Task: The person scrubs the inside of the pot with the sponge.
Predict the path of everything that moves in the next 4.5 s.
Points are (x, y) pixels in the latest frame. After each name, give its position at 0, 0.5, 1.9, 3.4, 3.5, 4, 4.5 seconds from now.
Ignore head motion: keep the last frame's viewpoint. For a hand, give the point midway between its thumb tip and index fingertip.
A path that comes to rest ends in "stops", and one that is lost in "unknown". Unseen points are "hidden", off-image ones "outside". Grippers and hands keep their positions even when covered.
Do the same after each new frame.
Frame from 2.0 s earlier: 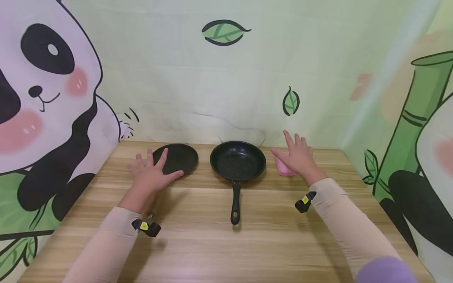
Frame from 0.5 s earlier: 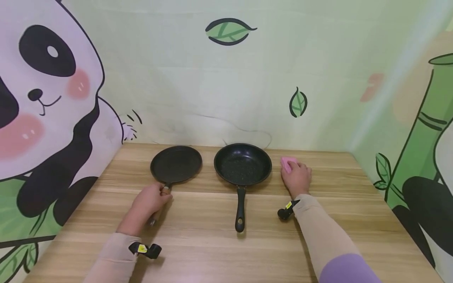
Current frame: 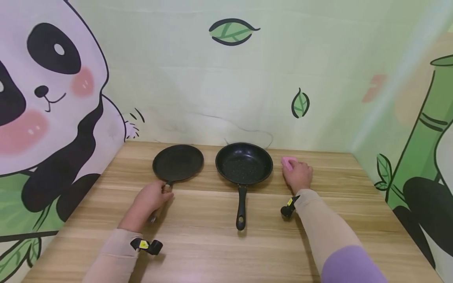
pink sponge: (289, 164) (283, 142) (213, 144) (191, 173) (188, 175) (198, 167) (192, 173)
left hand: (172, 191) (167, 189) (156, 183) stops
right hand: (280, 160) (275, 143) (211, 146) (189, 172) (186, 173) (198, 167) (192, 171)

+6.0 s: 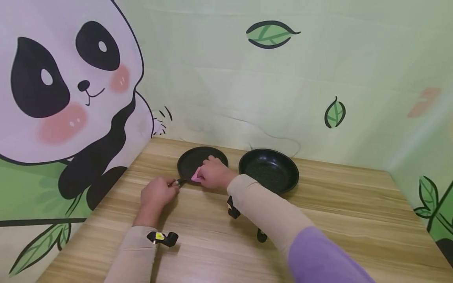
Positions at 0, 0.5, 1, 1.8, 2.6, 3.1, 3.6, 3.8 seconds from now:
pink sponge: (197, 175) (192, 174) (191, 173) (219, 173) (227, 167) (205, 180) (190, 175) (188, 170)
right hand: (199, 178) (192, 175) (194, 175) (218, 173) (228, 166) (207, 181) (192, 176) (188, 172)

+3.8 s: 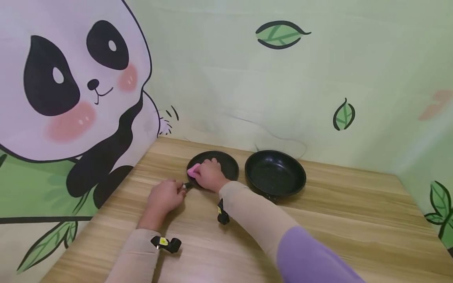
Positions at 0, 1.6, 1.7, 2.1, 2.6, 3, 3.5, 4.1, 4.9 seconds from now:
pink sponge: (194, 171) hidden (225, 182) (231, 177) (232, 174) (230, 167) (226, 160) (220, 156) (212, 154)

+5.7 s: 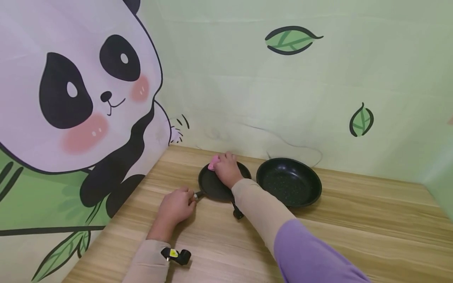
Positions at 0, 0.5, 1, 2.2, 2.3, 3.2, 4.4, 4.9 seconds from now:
pink sponge: (214, 163) (210, 165) (213, 163) (206, 171) (205, 171) (205, 183) (209, 186) (217, 168)
right hand: (214, 166) (210, 169) (213, 163) (206, 172) (206, 173) (207, 184) (211, 187) (216, 169)

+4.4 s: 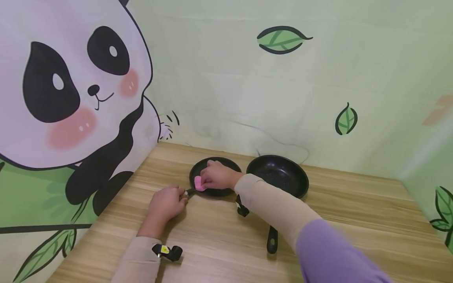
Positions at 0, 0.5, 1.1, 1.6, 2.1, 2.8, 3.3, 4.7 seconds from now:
pink sponge: (200, 183) (208, 166) (202, 168) (202, 185) (209, 176) (197, 179) (207, 168) (231, 174)
right hand: (202, 184) (207, 166) (204, 169) (205, 186) (211, 178) (199, 180) (208, 170) (231, 171)

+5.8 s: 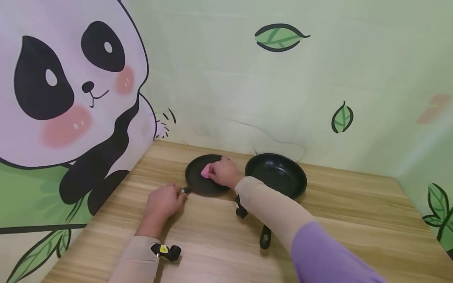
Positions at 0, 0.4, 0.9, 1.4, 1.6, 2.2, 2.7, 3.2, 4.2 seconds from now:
pink sponge: (207, 171) (202, 174) (202, 172) (213, 165) (208, 171) (218, 172) (220, 172) (218, 165) (265, 152)
right hand: (208, 173) (204, 174) (204, 175) (212, 169) (208, 174) (220, 174) (222, 173) (219, 165) (262, 154)

